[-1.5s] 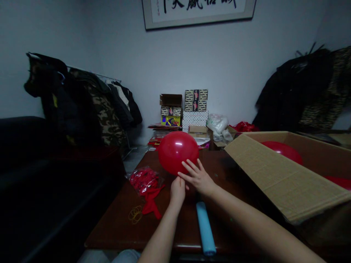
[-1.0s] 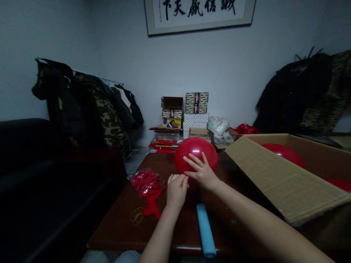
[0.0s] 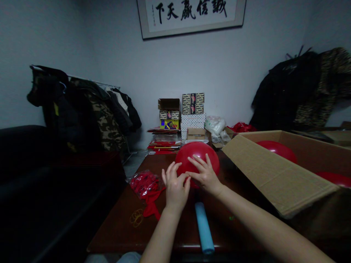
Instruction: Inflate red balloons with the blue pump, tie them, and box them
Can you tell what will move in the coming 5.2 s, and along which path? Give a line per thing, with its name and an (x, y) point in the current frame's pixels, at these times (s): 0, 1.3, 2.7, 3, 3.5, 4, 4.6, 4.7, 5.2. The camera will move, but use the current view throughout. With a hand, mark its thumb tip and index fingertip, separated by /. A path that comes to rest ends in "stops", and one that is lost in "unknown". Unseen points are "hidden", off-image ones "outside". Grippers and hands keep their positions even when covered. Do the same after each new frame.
inflated red balloon: (197, 162) (214, 172) (204, 171) (209, 175) (197, 176) (203, 181) (196, 183) (202, 181) (204, 183)
left hand: (187, 178)/(190, 178) (218, 189)/(219, 188) (210, 184)/(211, 185) (201, 176)/(202, 178) (198, 176)/(199, 178) (199, 175)/(201, 176) (198, 172)/(200, 174) (199, 174)/(201, 174) (196, 174)/(198, 174)
right hand: (191, 177)/(187, 174) (235, 186)/(227, 176) (226, 199)/(224, 199) (208, 178)/(205, 176) (202, 173)/(201, 172) (205, 174)/(202, 174) (206, 184)/(206, 183) (207, 178)/(203, 177) (208, 166)/(204, 167)

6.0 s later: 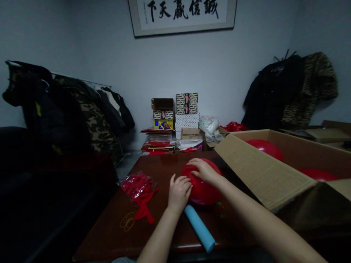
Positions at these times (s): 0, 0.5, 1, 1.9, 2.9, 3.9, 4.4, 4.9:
inflated red balloon: (201, 182) (196, 174) (163, 164) (152, 175) (156, 182) (163, 195) (161, 186) (169, 180)
left hand: (191, 186)/(194, 186) (176, 166)/(177, 166) (161, 176)/(163, 177) (158, 195)/(160, 196) (155, 183)/(157, 184) (159, 187)/(162, 186) (160, 187)/(162, 187) (159, 185)/(164, 184)
right hand: (194, 171)/(187, 165) (193, 173)/(189, 167) (180, 197)/(176, 192) (163, 204)/(163, 197) (160, 180)/(158, 178) (164, 183)/(159, 181) (161, 186)/(160, 178) (163, 185)/(160, 182)

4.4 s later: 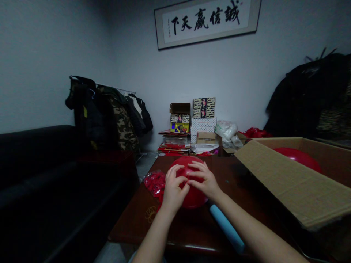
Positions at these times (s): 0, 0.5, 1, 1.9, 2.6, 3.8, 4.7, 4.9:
inflated red balloon: (189, 182) (196, 177) (196, 175) (194, 181) (180, 180) (185, 193) (190, 206) (188, 192)
left hand: (188, 182)/(190, 182) (187, 180)/(192, 180) (185, 179)/(187, 179) (182, 189)/(187, 188) (181, 183)/(185, 181) (187, 189)/(187, 176) (186, 185)/(192, 182) (187, 184)/(191, 181)
right hand: (189, 182)/(188, 175) (190, 181)/(187, 178) (189, 182)/(187, 181) (187, 185)/(186, 185) (190, 179)/(187, 179) (187, 185)/(186, 186) (187, 186)/(185, 183) (187, 184)/(187, 180)

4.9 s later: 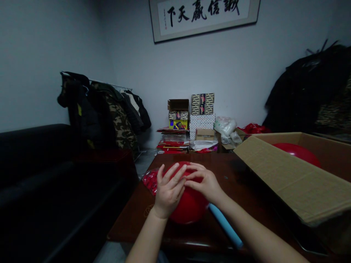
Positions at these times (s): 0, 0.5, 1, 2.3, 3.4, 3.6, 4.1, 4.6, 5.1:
inflated red balloon: (186, 192) (190, 204) (189, 212) (183, 198) (186, 196) (191, 191) (185, 198) (186, 199) (189, 194)
left hand: (185, 184)/(190, 180) (187, 184)/(192, 181) (185, 185)/(189, 184) (185, 184)/(187, 183) (180, 185)/(182, 187) (180, 188)/(181, 188) (178, 185)/(181, 188) (177, 185)/(180, 184) (176, 185)/(179, 186)
right hand: (185, 184)/(185, 180) (188, 180)/(189, 183) (195, 177)/(198, 180) (186, 173)/(185, 168) (182, 188)/(179, 181) (182, 187)/(178, 180) (182, 188)/(178, 186) stops

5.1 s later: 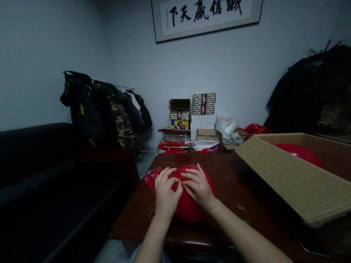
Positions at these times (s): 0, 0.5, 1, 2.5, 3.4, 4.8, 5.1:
inflated red balloon: (191, 193) (179, 191) (180, 192) (183, 202) (181, 207) (183, 206) (182, 203)
left hand: (178, 183)/(181, 184) (177, 182)/(176, 183) (179, 182)/(180, 180) (179, 184)/(179, 186) (180, 186)/(183, 184) (179, 192)/(182, 192) (178, 191)/(181, 190)
right hand: (186, 186)/(182, 185) (187, 184)/(185, 183) (190, 180)/(188, 179) (187, 183)/(186, 184) (185, 192)/(184, 194) (184, 192)/(183, 192) (184, 193)/(181, 191)

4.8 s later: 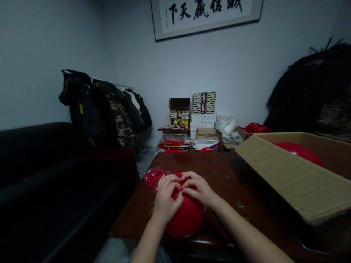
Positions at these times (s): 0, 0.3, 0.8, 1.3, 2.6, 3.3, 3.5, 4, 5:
inflated red balloon: (183, 205) (183, 202) (186, 205) (185, 198) (188, 172) (195, 186) (194, 205) (187, 189) (189, 185)
left hand: (179, 191)/(182, 191) (178, 190)/(181, 189) (178, 191)/(180, 192) (178, 193)/(180, 193) (186, 192)/(185, 187) (184, 186)/(186, 185) (185, 187)/(187, 186) (185, 188)/(187, 189) (188, 194)/(190, 194)
right hand: (184, 191)/(183, 191) (184, 192)/(181, 190) (184, 191)/(183, 190) (187, 190)/(185, 190) (192, 187)/(188, 186) (192, 190)/(191, 186) (193, 188)/(192, 186) (197, 188)/(194, 186) (199, 191)/(195, 188)

